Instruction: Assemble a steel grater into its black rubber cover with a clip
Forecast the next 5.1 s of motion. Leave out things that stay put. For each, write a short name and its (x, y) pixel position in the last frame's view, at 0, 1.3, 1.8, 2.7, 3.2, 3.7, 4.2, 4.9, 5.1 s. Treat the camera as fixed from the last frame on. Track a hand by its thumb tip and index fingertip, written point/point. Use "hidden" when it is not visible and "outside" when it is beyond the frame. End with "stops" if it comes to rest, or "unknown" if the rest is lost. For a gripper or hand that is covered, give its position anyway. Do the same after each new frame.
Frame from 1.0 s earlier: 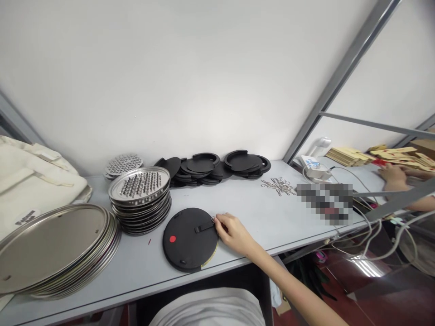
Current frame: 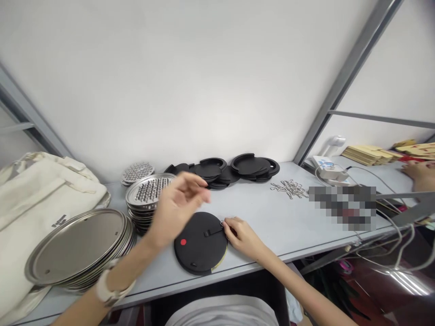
left hand: (213, 201)/(210, 197) (220, 236)/(218, 222) (219, 235)/(219, 221) (219, 234)/(219, 220) (219, 234)/(220, 219) (220, 235)/(221, 220) (219, 235)/(220, 220) stops

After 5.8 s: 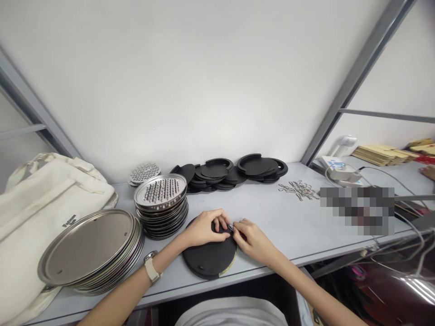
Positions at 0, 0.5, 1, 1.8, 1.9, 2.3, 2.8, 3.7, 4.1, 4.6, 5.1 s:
left hand: (229, 237)/(229, 226) (228, 237)/(229, 227) (229, 237)/(229, 226) (228, 237)/(230, 225) (229, 238)/(229, 226) (228, 237)/(224, 231) stops

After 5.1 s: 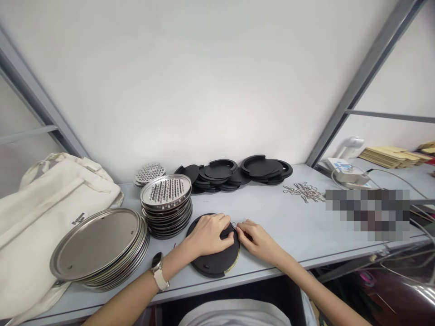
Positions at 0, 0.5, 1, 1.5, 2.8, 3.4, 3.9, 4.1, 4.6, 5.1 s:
left hand: (230, 233)/(226, 231) (230, 233)/(226, 232) (231, 233)/(226, 231) (231, 233)/(226, 231) (231, 233)/(230, 230) (231, 233)/(230, 231) (231, 233)/(230, 231) (231, 233)/(231, 231) (232, 233)/(235, 227) (232, 233)/(235, 229)

